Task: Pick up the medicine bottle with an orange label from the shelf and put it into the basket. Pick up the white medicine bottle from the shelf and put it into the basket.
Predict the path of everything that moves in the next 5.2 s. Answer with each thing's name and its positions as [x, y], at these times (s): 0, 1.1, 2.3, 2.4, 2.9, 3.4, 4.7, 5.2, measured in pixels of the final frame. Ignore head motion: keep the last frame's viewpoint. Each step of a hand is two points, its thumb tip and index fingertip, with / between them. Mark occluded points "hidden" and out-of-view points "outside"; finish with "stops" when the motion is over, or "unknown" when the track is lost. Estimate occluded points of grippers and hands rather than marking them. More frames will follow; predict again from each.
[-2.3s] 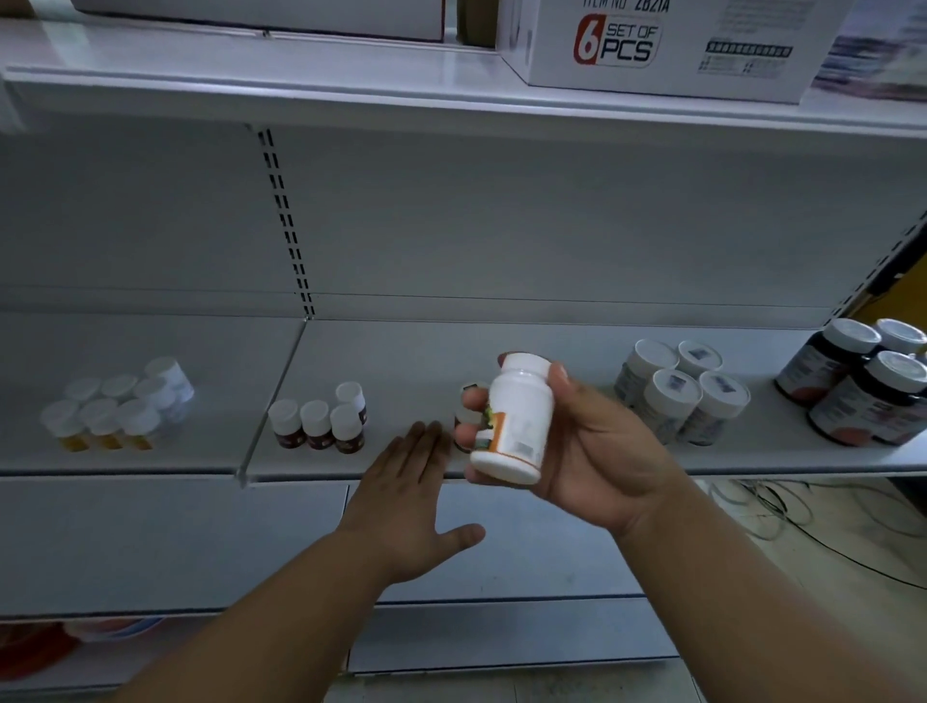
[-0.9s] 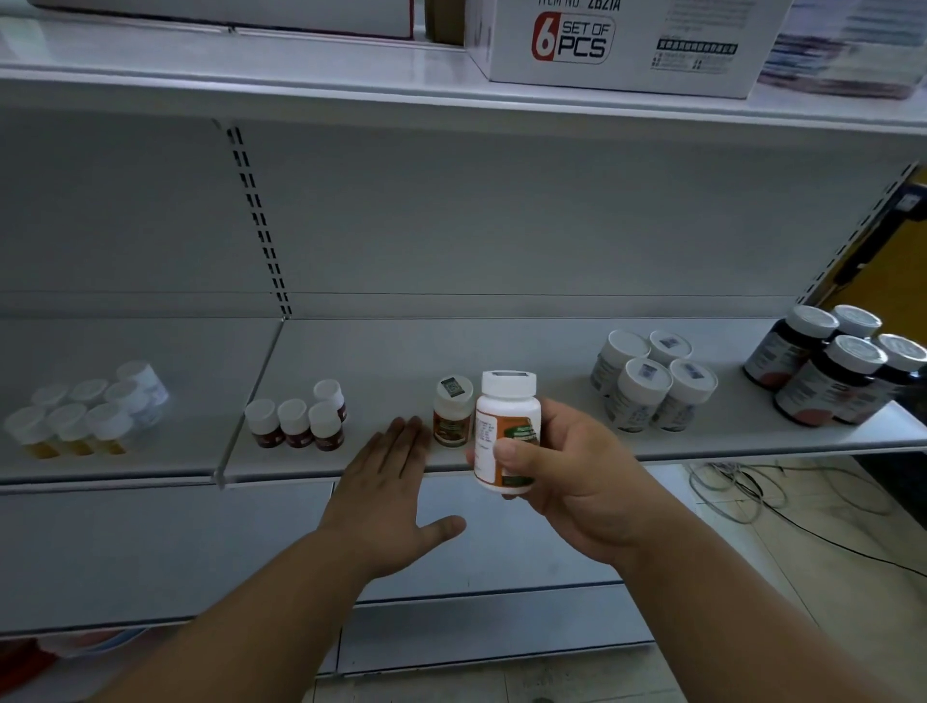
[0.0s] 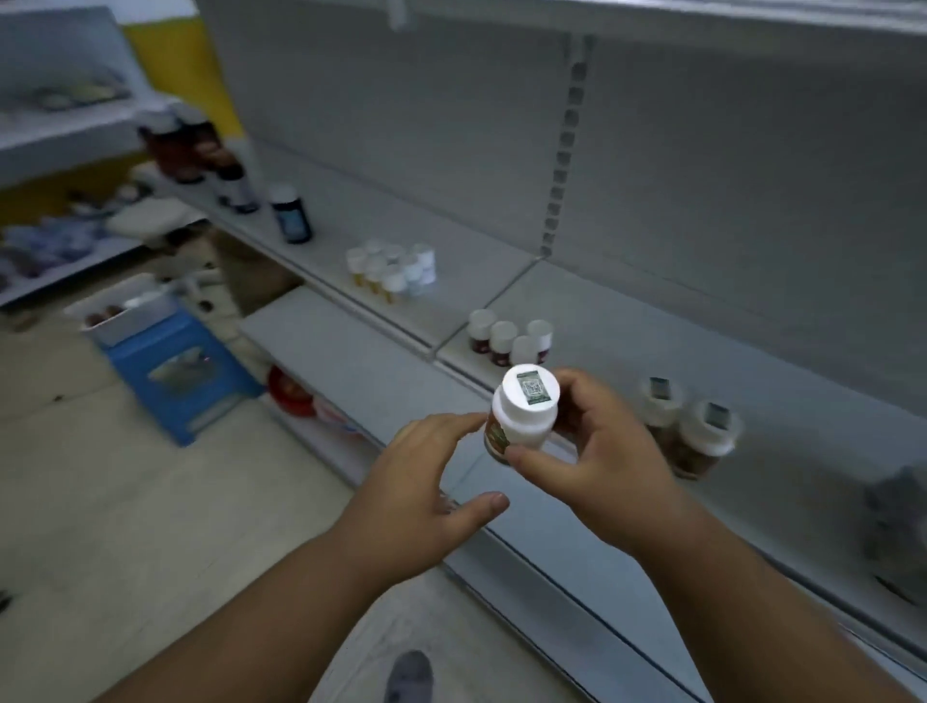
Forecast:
white medicine bottle with orange label: [521, 413] outside [108, 267] [119, 275] [131, 298] [27, 203] hidden hidden
left hand: [508, 498]/[494, 414] [24, 312]/[7, 292] [110, 283]/[104, 284] [118, 288]/[111, 290] [120, 304]/[117, 298] [32, 226]/[43, 232] [75, 343]/[152, 340] [327, 516]/[405, 498]
right hand: [504, 451]/[515, 389] outside [109, 269]/[108, 261] [117, 278]/[117, 271] [127, 298]/[128, 294] [31, 200]/[37, 191] [29, 294]/[53, 276] [291, 476]/[343, 476]

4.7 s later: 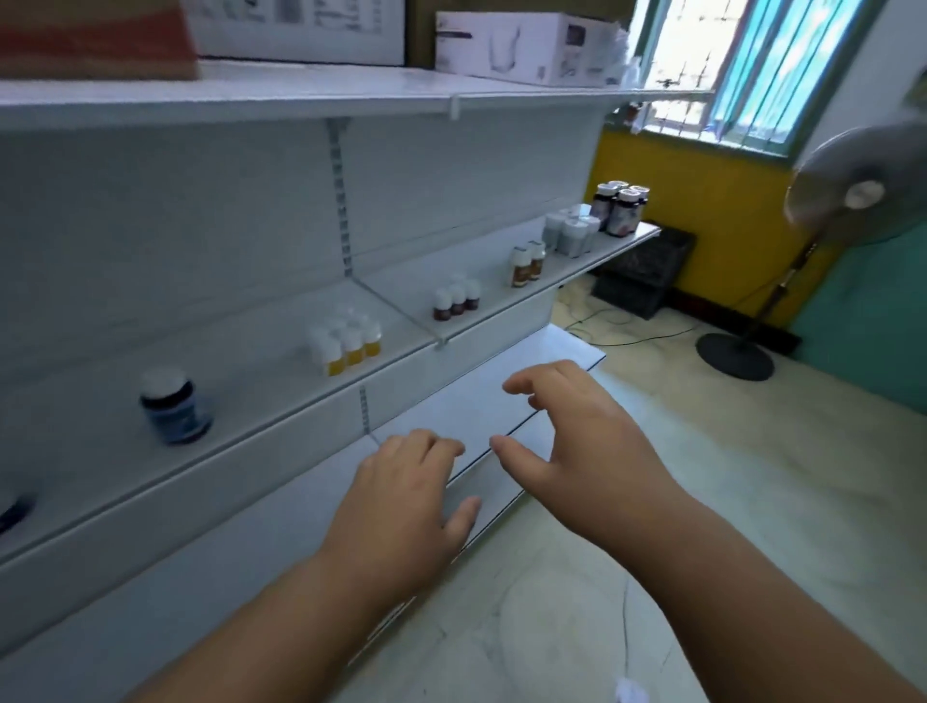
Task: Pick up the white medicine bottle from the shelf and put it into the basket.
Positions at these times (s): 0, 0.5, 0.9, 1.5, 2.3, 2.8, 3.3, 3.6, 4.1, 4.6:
white medicine bottle with cap sticker: [572, 238] [572, 238] [572, 238] [572, 238] [595, 206] [613, 213] [622, 213] [625, 210] [617, 219] [625, 214]
left hand: [478, 497]/[461, 454] [598, 346]/[586, 319] [618, 285]/[601, 265] [590, 266]/[558, 243] [593, 279]/[553, 253] stops
right hand: [492, 439]/[499, 387] [612, 309]/[619, 280] [631, 250]/[629, 233] [587, 229]/[576, 214] [614, 181]/[587, 196] [622, 185]/[599, 205] [632, 189]/[598, 213] [635, 182]/[605, 206] [623, 198]/[603, 213] [643, 195]/[606, 212]

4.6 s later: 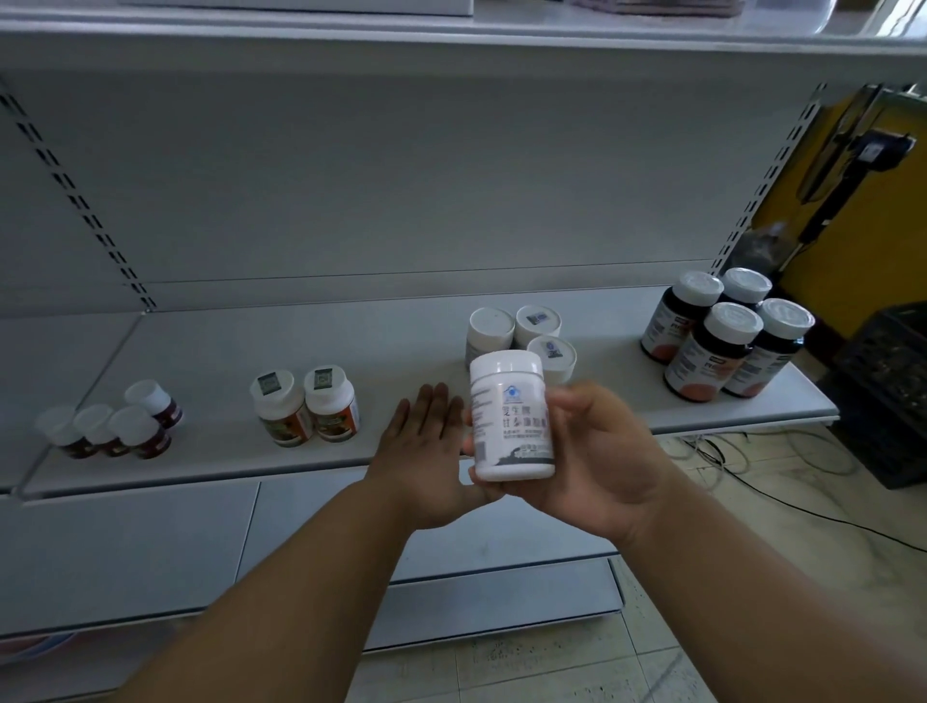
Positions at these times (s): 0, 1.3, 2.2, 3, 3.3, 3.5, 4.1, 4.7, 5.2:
white medicine bottle with cap sticker: [510, 416] [494, 385] stops
white medicine bottle with cap sticker: [552, 364] [552, 364] [595, 406] [608, 421] [593, 415] [611, 424] [610, 428] [570, 385] [549, 382]
right hand: [535, 401]/[465, 389] [517, 400]/[526, 349] [612, 366]/[536, 377] [612, 398]/[542, 392] [608, 408]/[537, 381] [594, 421]/[553, 386] [579, 448]/[552, 389] [545, 405]/[555, 350] [534, 400]/[551, 350]

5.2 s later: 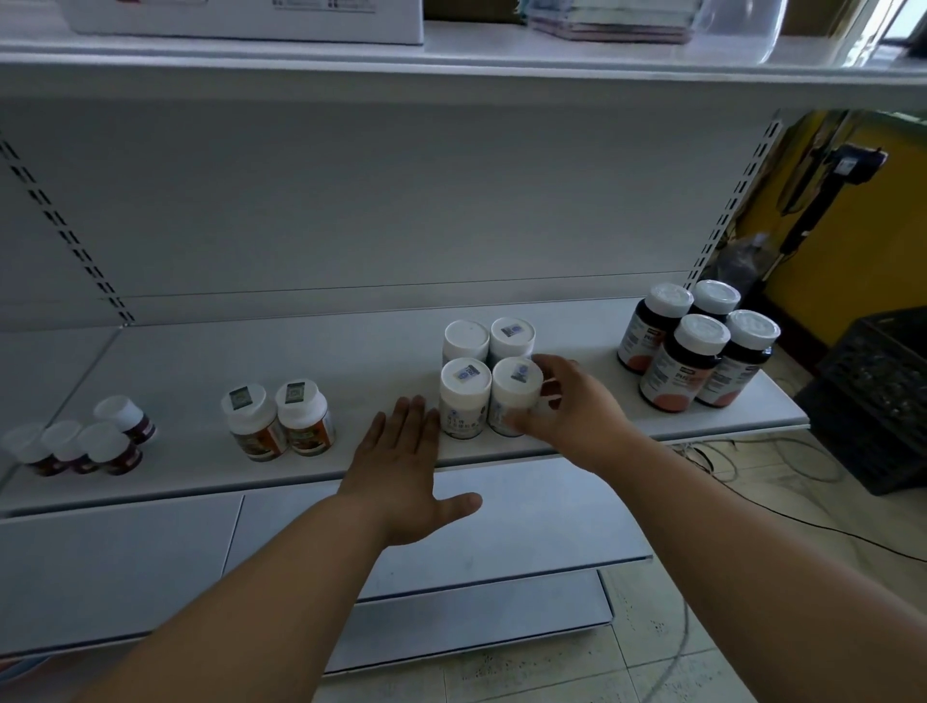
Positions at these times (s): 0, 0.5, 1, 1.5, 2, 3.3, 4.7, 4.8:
white medicine bottle with cap sticker: [510, 341] [506, 337] [534, 303] [601, 381] [600, 408] [564, 417] [519, 304] [524, 305]
right hand: [506, 413]/[524, 362] [501, 336]/[503, 324] [560, 279]/[551, 271] [616, 313]/[518, 348] [591, 378]/[509, 384] [573, 417]/[495, 376] [516, 309]/[523, 283] [523, 308]/[528, 284]

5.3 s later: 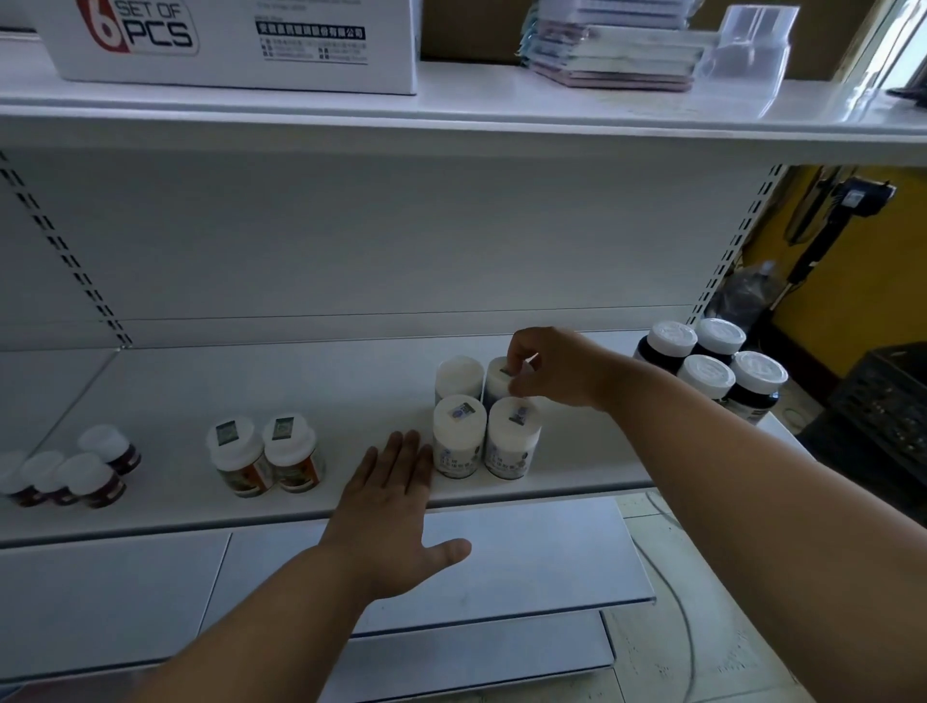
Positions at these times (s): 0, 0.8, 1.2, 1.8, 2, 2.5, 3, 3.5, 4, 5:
white medicine bottle with plain cap: [458, 378] [450, 379] [464, 323] [545, 438] [546, 450] [520, 452] [517, 459] [508, 471] [532, 453] outside
left hand: [470, 540]/[428, 436] [470, 534]/[428, 437] [469, 537]/[429, 438] [469, 536]/[427, 437] [474, 537]/[428, 438] [470, 535]/[428, 436] [470, 540]/[430, 436] [470, 539]/[428, 437] [473, 534]/[429, 435] outside
right hand: [510, 387]/[511, 374] [465, 393]/[443, 364] [488, 334]/[494, 285] [565, 385]/[484, 389] [560, 373]/[487, 410] [547, 396]/[471, 407] [538, 452]/[477, 415] [489, 513]/[504, 423] [542, 464]/[500, 412] outside

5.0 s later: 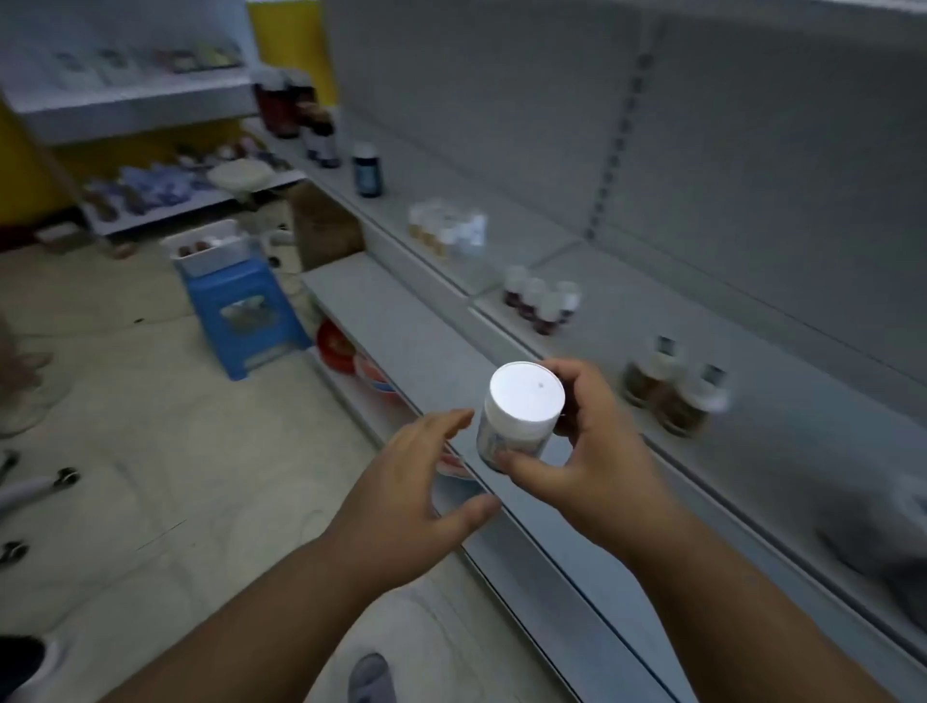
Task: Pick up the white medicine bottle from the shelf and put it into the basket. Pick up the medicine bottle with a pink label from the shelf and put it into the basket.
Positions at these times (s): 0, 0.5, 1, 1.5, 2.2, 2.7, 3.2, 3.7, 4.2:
white medicine bottle with plain cap: [519, 416] [167, 286] [104, 180] [92, 128] [209, 197] [229, 231] stops
left hand: [500, 504]/[483, 411] [197, 353]/[181, 310] [127, 221]/[111, 210] [111, 168]/[100, 156] [204, 212]/[199, 213] [223, 238]/[221, 235] [213, 227]/[212, 227] [162, 170]/[171, 172] [158, 152]/[179, 154]
right hand: [495, 457]/[523, 377] [163, 305]/[159, 247] [101, 194]/[87, 149] [84, 137]/[87, 114] [206, 198]/[211, 189] [227, 230]/[229, 224] [221, 219]/[224, 215] [154, 152]/[166, 148] [145, 134]/[166, 123]

